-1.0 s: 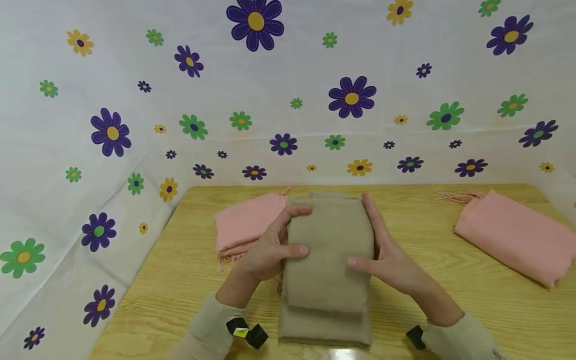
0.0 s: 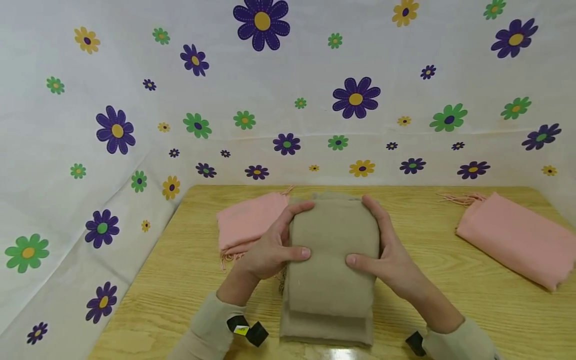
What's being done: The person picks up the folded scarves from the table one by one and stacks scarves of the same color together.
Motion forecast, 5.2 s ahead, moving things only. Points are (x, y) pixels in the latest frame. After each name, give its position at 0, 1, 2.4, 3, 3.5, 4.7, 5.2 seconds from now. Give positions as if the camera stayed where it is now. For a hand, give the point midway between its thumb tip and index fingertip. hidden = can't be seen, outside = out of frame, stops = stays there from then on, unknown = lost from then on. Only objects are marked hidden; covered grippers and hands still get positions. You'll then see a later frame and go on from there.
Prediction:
folded beige scarf: (333, 256) (330, 266) (327, 281) stops
left hand: (303, 224) (307, 233) (307, 249) (306, 249) (302, 249) (311, 265) (311, 265)
right hand: (343, 223) (334, 234) (328, 255) (327, 255) (327, 252) (322, 268) (322, 268)

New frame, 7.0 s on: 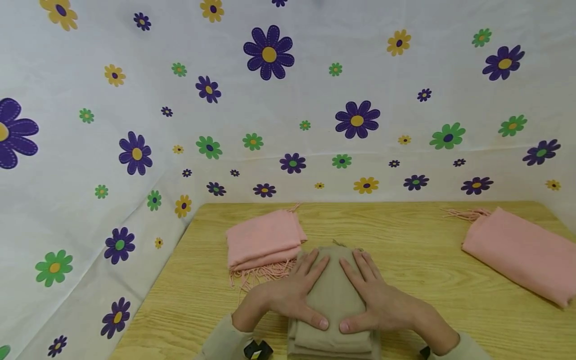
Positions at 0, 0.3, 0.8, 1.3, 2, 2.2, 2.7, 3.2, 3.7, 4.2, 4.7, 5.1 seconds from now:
folded pink fringed scarf: (265, 239) (265, 239) (265, 239) (265, 239) (265, 239) (265, 239) (263, 238) (265, 238) (269, 238) (271, 237) (278, 235) (282, 234)

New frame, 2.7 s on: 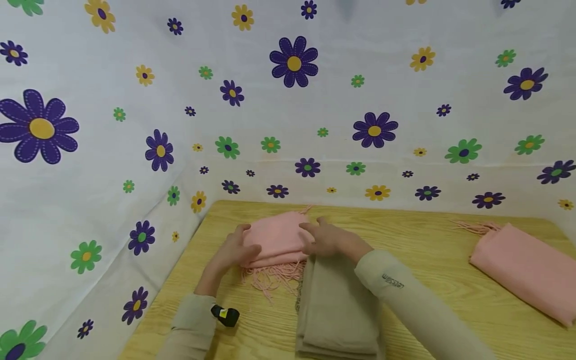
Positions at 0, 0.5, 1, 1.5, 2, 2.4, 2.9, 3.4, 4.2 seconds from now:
folded pink fringed scarf: (275, 238) (277, 238) (282, 238) (283, 238) (290, 236) (294, 235) (297, 233) (300, 232) (309, 231)
left hand: (248, 231) (253, 235) (258, 234) (260, 234) (266, 232) (271, 231) (274, 229) (278, 229) (285, 228)

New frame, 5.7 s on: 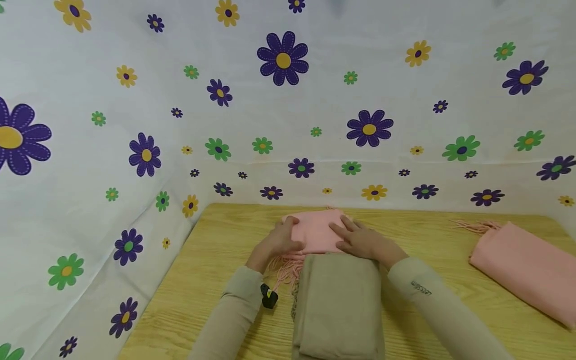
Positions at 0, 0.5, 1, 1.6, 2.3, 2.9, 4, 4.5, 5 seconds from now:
folded pink fringed scarf: (317, 232) (319, 232) (327, 232) (333, 233) (339, 232) (343, 232) stops
left hand: (293, 229) (294, 229) (302, 227) (308, 227) (313, 226) (316, 225) (325, 225) (325, 222) (323, 218)
right hand: (322, 230) (323, 231) (332, 231) (338, 231) (343, 231) (346, 230) (361, 222) (358, 220) (350, 218)

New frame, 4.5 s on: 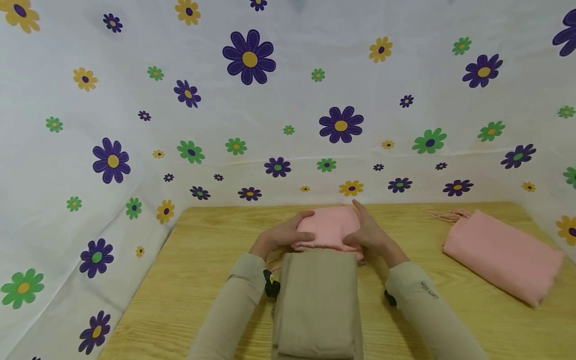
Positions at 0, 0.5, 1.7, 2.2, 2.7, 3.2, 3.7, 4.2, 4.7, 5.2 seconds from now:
folded pink fringed scarf: (328, 229) (326, 229) (327, 227) (324, 225) (323, 221) (318, 216) (321, 209) (322, 205) stops
left hand: (304, 220) (302, 217) (304, 216) (302, 214) (297, 209) (291, 202) (290, 195) (290, 191) stops
right hand: (336, 216) (328, 215) (324, 217) (324, 215) (323, 211) (320, 205) (325, 196) (326, 192) stops

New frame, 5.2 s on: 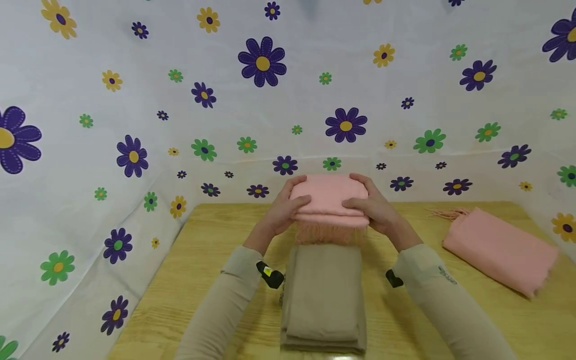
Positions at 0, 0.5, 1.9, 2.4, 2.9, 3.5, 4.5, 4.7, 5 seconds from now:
folded pink fringed scarf: (329, 200) (333, 198) (341, 210) (343, 215) (344, 222) (346, 232) (352, 238) (356, 242) (361, 244)
left hand: (299, 185) (302, 184) (305, 195) (305, 200) (305, 207) (305, 216) (307, 223) (310, 225) (315, 228)
right hand: (334, 187) (338, 187) (347, 197) (348, 201) (350, 208) (354, 217) (365, 222) (369, 223) (374, 223)

